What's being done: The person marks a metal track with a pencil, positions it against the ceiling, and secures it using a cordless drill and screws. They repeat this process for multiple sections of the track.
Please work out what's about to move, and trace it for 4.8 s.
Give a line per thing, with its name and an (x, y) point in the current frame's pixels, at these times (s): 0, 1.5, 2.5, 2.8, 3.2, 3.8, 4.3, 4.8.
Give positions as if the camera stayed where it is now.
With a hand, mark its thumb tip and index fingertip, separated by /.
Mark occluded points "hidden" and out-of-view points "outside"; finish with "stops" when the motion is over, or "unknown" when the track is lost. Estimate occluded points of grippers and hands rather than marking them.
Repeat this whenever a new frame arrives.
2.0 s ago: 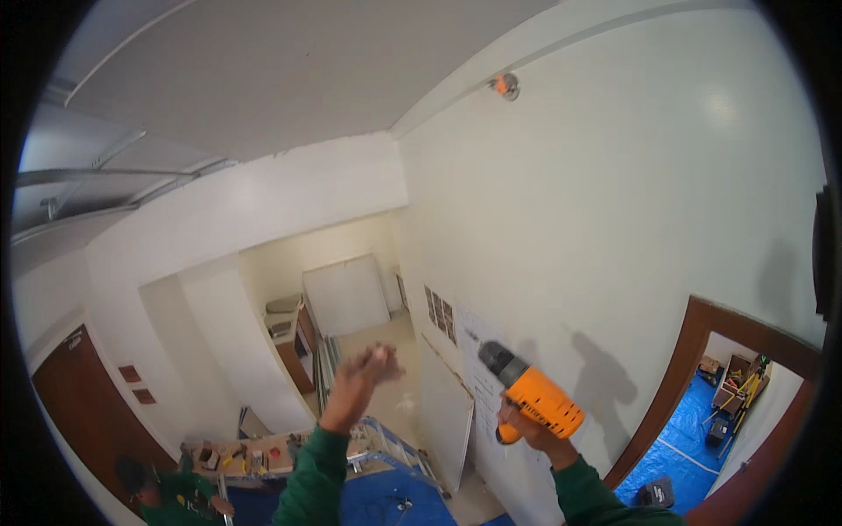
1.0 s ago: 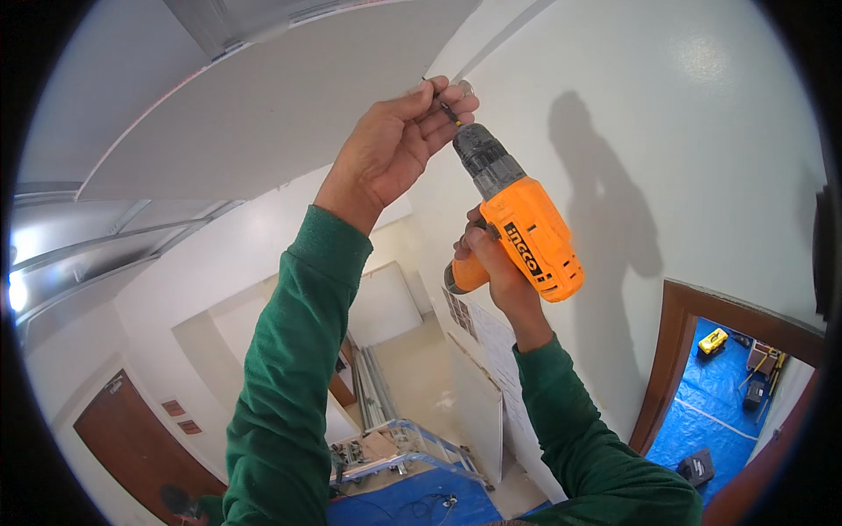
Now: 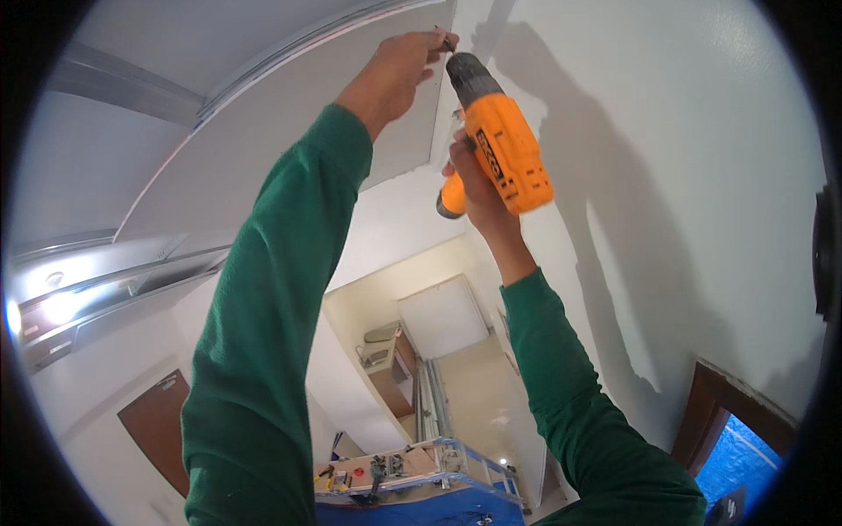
orange cordless drill: (497, 139) (480, 106) (476, 97) (471, 111) (468, 111) (466, 115) (498, 172) (479, 150)
left hand: (437, 28)/(456, 42) (439, 17)/(448, 26) (442, 15)/(447, 25) (437, 21)/(447, 32) (459, 14)/(458, 19) (437, 16)/(443, 23) (431, 13)/(421, 20) (417, 66)/(421, 71)
right hand: (455, 145)/(458, 138) (441, 115)/(444, 109) (442, 110)/(444, 110) (440, 122)/(443, 117) (430, 130)/(455, 106) (430, 135)/(447, 115) (463, 181)/(468, 173) (452, 160)/(455, 154)

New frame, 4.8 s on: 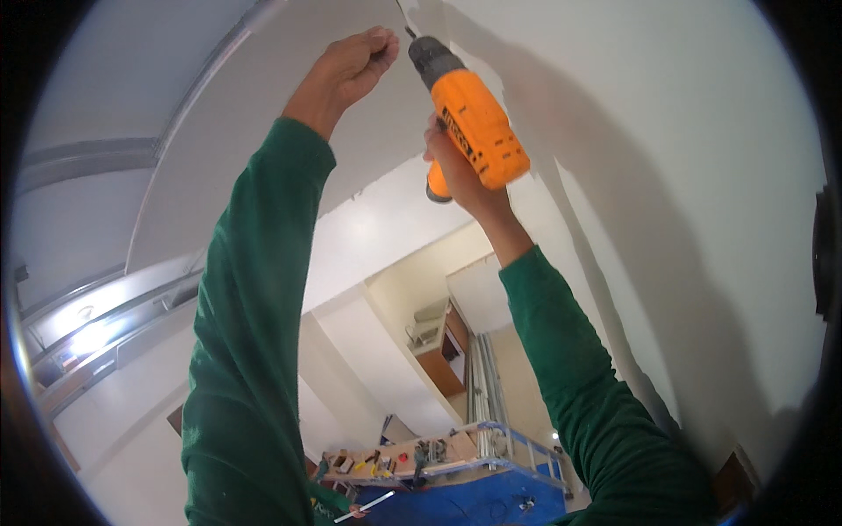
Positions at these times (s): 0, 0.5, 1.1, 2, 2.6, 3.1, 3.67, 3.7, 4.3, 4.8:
orange cordless drill: (470, 116) (538, 341) (538, 430) outside outside outside outside outside outside outside
left hand: (385, 32)/(395, 36) (446, 358)/(481, 350) unknown
right hand: (436, 134)/(440, 125) (549, 344)/(539, 331) (532, 452)/(528, 440) outside outside outside outside outside outside outside

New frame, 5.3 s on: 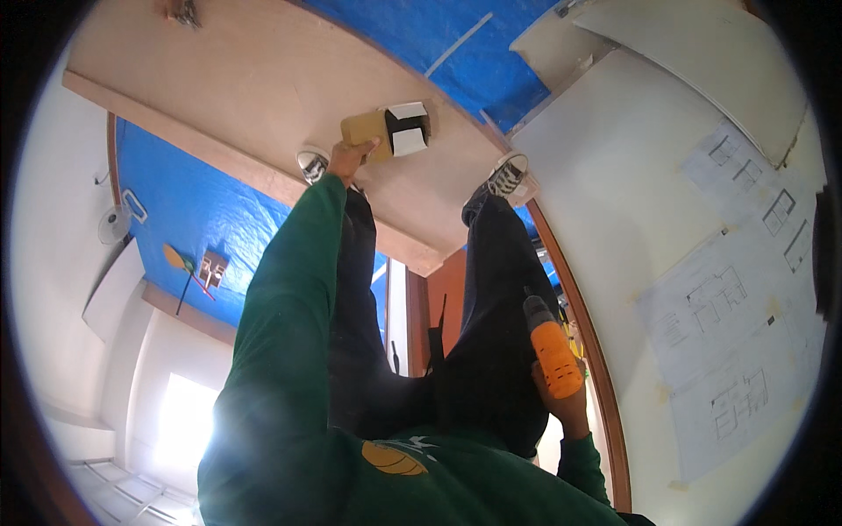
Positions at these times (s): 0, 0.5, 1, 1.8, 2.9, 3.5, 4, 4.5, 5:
orange cordless drill: (553, 352) (543, 346) (550, 347) (549, 349) (546, 346) (544, 345) (540, 342) (560, 330) (744, 445)
left hand: (375, 141)/(372, 142) (402, 150)/(396, 140) (392, 128)/(382, 123) (392, 130)/(382, 131) (393, 131)/(385, 138) (392, 130)/(380, 131) (373, 136)/(363, 127) (436, 219)/(433, 226) (749, 432)/(753, 406)
right hand: (534, 369)/(543, 352) (528, 365)/(541, 344) (535, 367)/(545, 341) (535, 368)/(542, 344) (534, 366)/(541, 344) (531, 368)/(539, 344) (530, 365)/(534, 346) (541, 354)/(551, 333) (735, 455)/(751, 438)

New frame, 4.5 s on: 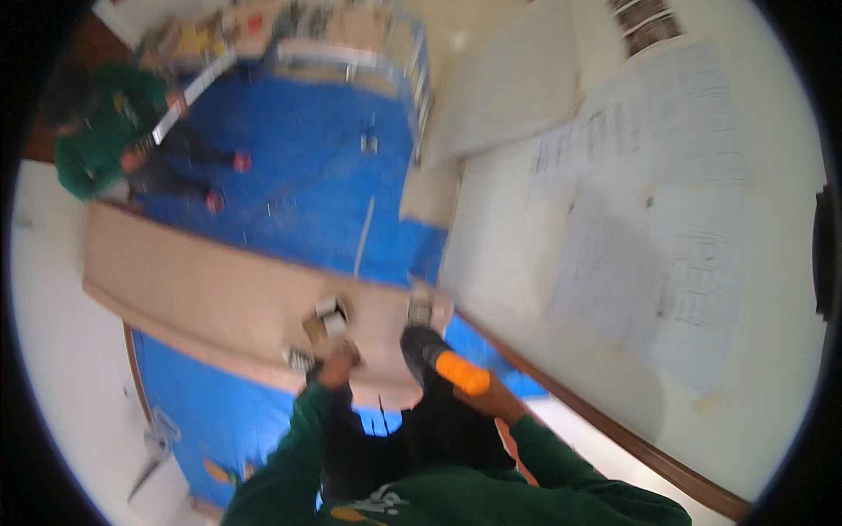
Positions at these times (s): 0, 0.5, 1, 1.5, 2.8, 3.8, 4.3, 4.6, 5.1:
orange cordless drill: (458, 371) (657, 290) (803, 355) hidden hidden hidden hidden hidden hidden
left hand: (354, 350)/(356, 355) (530, 285)/(537, 270) (588, 91)/(602, 108) unknown
right hand: (452, 393)/(455, 377) (636, 308)/(641, 277) (802, 344)/(805, 336) unknown

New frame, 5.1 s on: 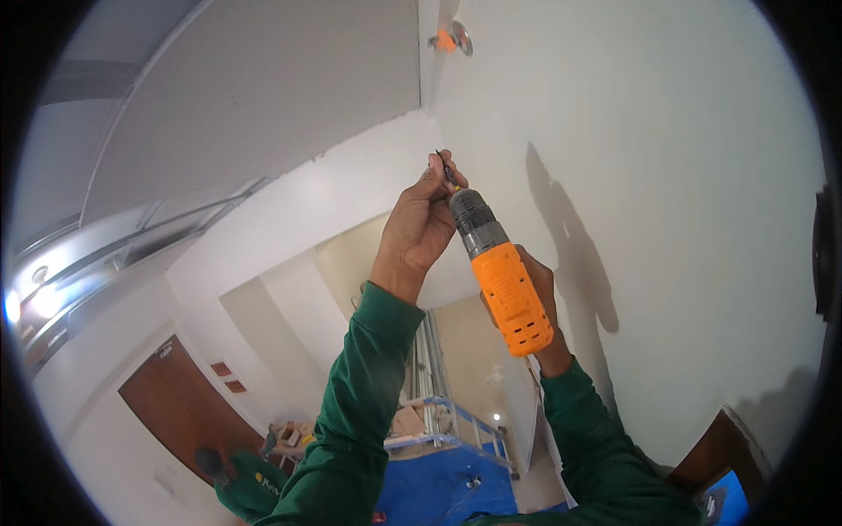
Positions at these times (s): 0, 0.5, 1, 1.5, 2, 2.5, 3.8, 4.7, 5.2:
orange cordless drill: (504, 283) (468, 87) (449, 48) (450, 39) (443, 38) (444, 36) (434, 28) (434, 23) (434, 17)
small black screw: (438, 155) outside outside outside outside outside outside stops
left hand: (430, 154)/(448, 155) outside outside outside outside outside (494, 69)/(423, 77) (486, 61)/(422, 77) (488, 55)/(420, 70)
right hand: (487, 276)/(489, 264) (433, 99)/(440, 81) (412, 61)/(420, 49) (412, 56)/(423, 40) (400, 58)/(426, 33) (406, 54)/(425, 30) (416, 47)/(424, 41) (409, 52)/(426, 38) (409, 48)/(425, 33)

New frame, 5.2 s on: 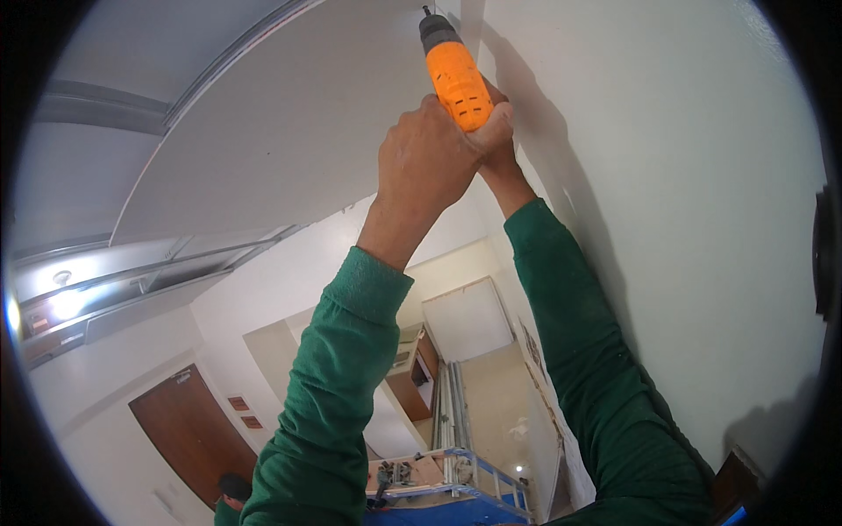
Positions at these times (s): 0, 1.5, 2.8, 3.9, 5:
orange cordless drill: (455, 78) (451, 75) (420, 330) (445, 330) (457, 271)
small black screw: hidden hidden hidden (395, 318) (317, 160)
left hand: (506, 116)/(444, 131) (510, 124)/(447, 126) (297, 250)/(310, 253) (382, 312)/(389, 319) (315, 173)/(337, 175)
right hand: (433, 108)/(448, 93) (430, 105)/(448, 89) (393, 310)/(393, 310) (399, 331)/(402, 327) (402, 291)/(406, 281)

